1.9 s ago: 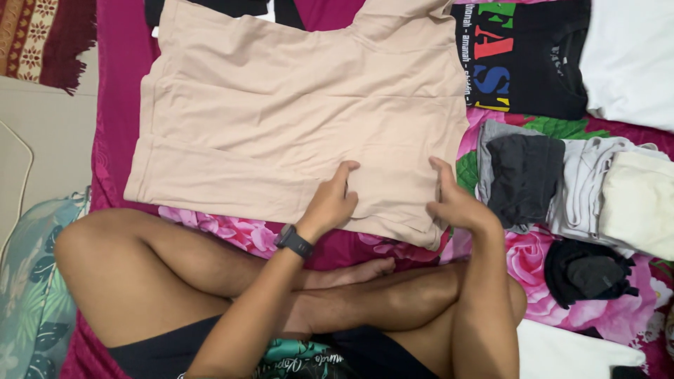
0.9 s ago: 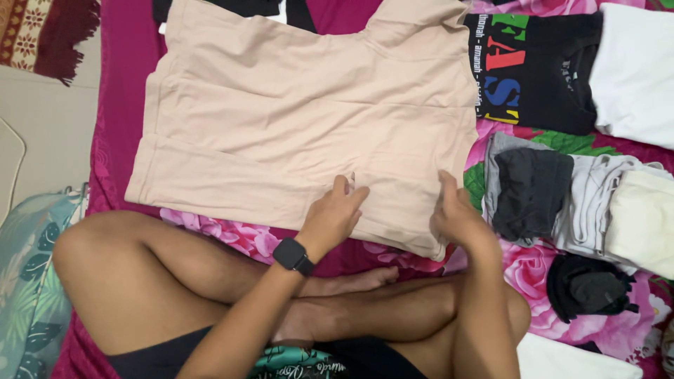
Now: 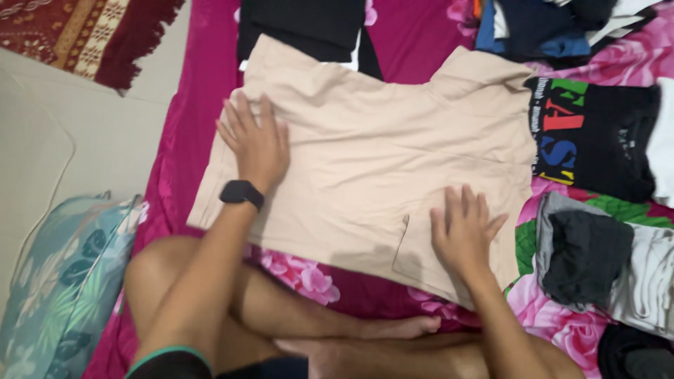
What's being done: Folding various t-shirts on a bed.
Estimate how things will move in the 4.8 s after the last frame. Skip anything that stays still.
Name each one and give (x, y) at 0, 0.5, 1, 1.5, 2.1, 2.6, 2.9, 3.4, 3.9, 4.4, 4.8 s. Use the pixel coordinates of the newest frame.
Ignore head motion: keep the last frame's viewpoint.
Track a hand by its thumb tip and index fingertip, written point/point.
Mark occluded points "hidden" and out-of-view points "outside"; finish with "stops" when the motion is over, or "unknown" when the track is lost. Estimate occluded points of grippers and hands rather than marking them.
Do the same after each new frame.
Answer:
beige t-shirt: (369, 174) (370, 182) (368, 159) (358, 186) (357, 191) (354, 188) (353, 189) (369, 189) (369, 189) (381, 187) (378, 189)
left hand: (284, 123)/(265, 95) (278, 74)/(280, 61) (247, 45)/(247, 34) (238, 136)/(243, 121) (240, 105)/(227, 93) (349, 139)/(353, 119) (436, 205)/(463, 192) (458, 231)/(475, 217) (461, 234)/(469, 221) (465, 225)/(471, 211) (473, 199)/(467, 185)
right hand: (436, 211)/(451, 185) (501, 84)/(543, 52) (562, 60)/(562, 54) (539, 194)/(541, 187) (497, 194)/(514, 180) (519, 190)/(520, 189) (500, 194)/(495, 195) (512, 167)/(510, 167) (515, 152)/(510, 161) (532, 156)/(548, 152) (458, 221)/(491, 174)

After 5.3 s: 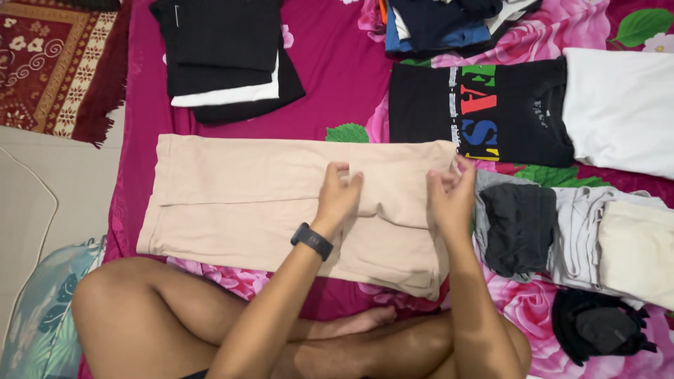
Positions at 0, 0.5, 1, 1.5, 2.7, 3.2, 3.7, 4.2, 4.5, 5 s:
left hand: (364, 177)/(348, 166) (368, 191)/(368, 174) (386, 213)/(385, 186) (357, 208)/(349, 185) (360, 196)/(361, 185) (365, 206)/(377, 192) (353, 199)/(358, 190) (348, 198)/(356, 192) (343, 202)/(355, 191) (382, 207)/(384, 179)
right hand: (429, 178)/(455, 159) (433, 186)/(454, 163) (400, 196)/(418, 170) (423, 190)/(444, 171) (428, 200)/(438, 201) (424, 198)/(432, 191) (424, 202)/(422, 197) (427, 196)/(430, 204) (425, 198)/(431, 205) (404, 194)/(420, 174)

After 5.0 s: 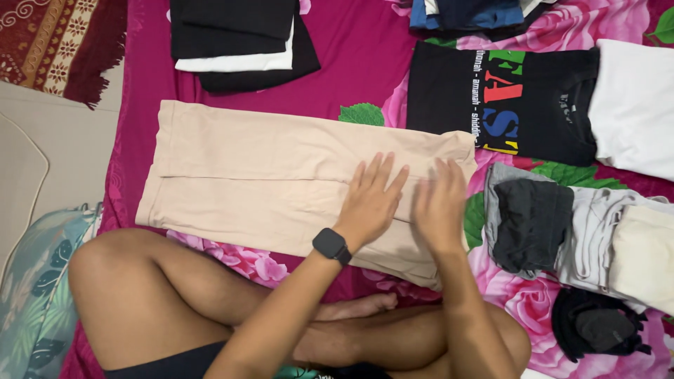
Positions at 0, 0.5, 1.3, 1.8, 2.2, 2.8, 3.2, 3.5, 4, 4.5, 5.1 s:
beige t-shirt: (307, 186) (329, 189) (328, 186) (328, 189) (331, 186) (332, 189) (334, 189) (331, 186) (332, 190) (324, 192) (316, 184)
left hand: (397, 196)/(402, 167) (304, 171)/(299, 141) (192, 120)/(184, 114) (202, 131)/(188, 113) (209, 134)/(187, 117) (206, 158)/(197, 136) (208, 165)/(199, 146) (190, 138)/(184, 119) (199, 142)/(191, 124) (205, 120)/(180, 105) (193, 119)/(186, 99)
right hand: (420, 184)/(437, 164) (401, 196)/(420, 165) (409, 197)/(425, 168) (414, 197)/(428, 170) (415, 196)/(429, 169) (415, 198)/(430, 171) (418, 197)/(433, 170) (418, 198)/(433, 170) (416, 197)/(431, 170) (409, 199)/(425, 171) (408, 219)/(407, 192)

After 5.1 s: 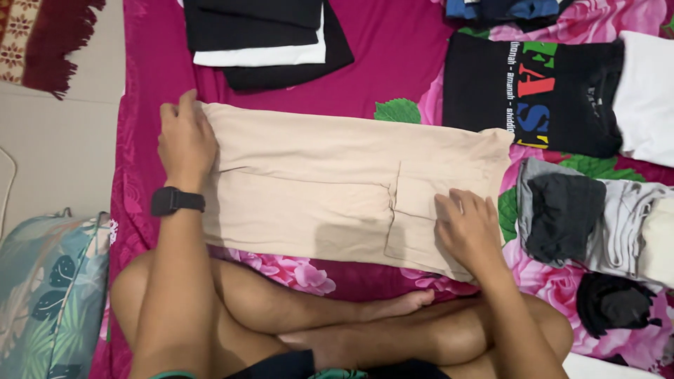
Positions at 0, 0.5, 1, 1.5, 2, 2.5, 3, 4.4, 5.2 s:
left hand: (200, 114)/(191, 90) (196, 108)/(190, 93) (199, 118)/(195, 90) (192, 106)/(187, 104) (205, 124)/(185, 127) (217, 134)/(175, 101) (214, 159)/(213, 132) (181, 81)/(172, 86) (204, 128)/(159, 77)
right hand: (442, 222)/(442, 196) (442, 222)/(445, 211) (490, 170)/(505, 141) (501, 147)/(517, 143) (421, 195)/(435, 164) (422, 209)/(438, 178) (421, 220)/(428, 189) (425, 228)/(422, 199) (418, 222)/(418, 192)

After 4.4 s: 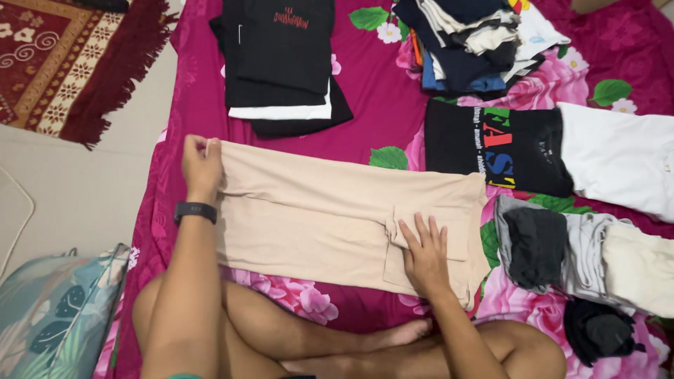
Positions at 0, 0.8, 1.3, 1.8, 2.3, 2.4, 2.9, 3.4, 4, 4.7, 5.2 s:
left hand: (218, 141)/(210, 146) (230, 175)/(201, 140) (214, 193)/(223, 177) (212, 187)/(224, 180) (214, 181)/(216, 172) (219, 177)/(211, 161) (277, 180)/(274, 157) (237, 158)/(226, 138) (217, 138)/(218, 145) (222, 203)/(231, 193) (211, 198)/(206, 192)
right hand: (408, 249)/(401, 222) (402, 246)/(398, 219) (402, 244)/(399, 217) (399, 246)/(401, 219) (396, 247)/(401, 219) stops

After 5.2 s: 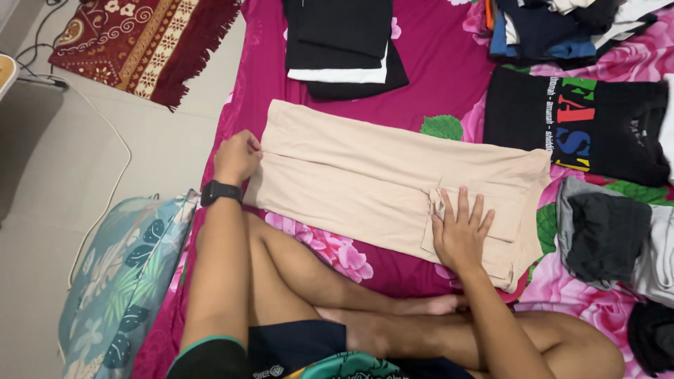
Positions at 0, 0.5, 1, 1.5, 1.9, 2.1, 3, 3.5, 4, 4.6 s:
beige t-shirt: (400, 191) (400, 191) (400, 192) (395, 190) (391, 188) (390, 191) (390, 193) (378, 187) (386, 192) (389, 187)
left hand: (261, 156)/(257, 150) (268, 159)/(258, 157) (261, 153)/(257, 151) (273, 142)/(253, 143) (275, 142)/(264, 142) (275, 138)/(266, 137) (267, 139)/(260, 135) (389, 166)/(388, 156) (458, 176)/(446, 161) (437, 202)/(440, 169)
right hand: (434, 219)/(444, 193) (433, 219)/(443, 192) (432, 219)/(443, 192) (431, 218)/(441, 191) (430, 218)/(441, 191) (430, 219)/(440, 192) (422, 222)/(431, 193) (499, 203)/(511, 195) (517, 194)/(531, 188) (511, 199)/(529, 185)

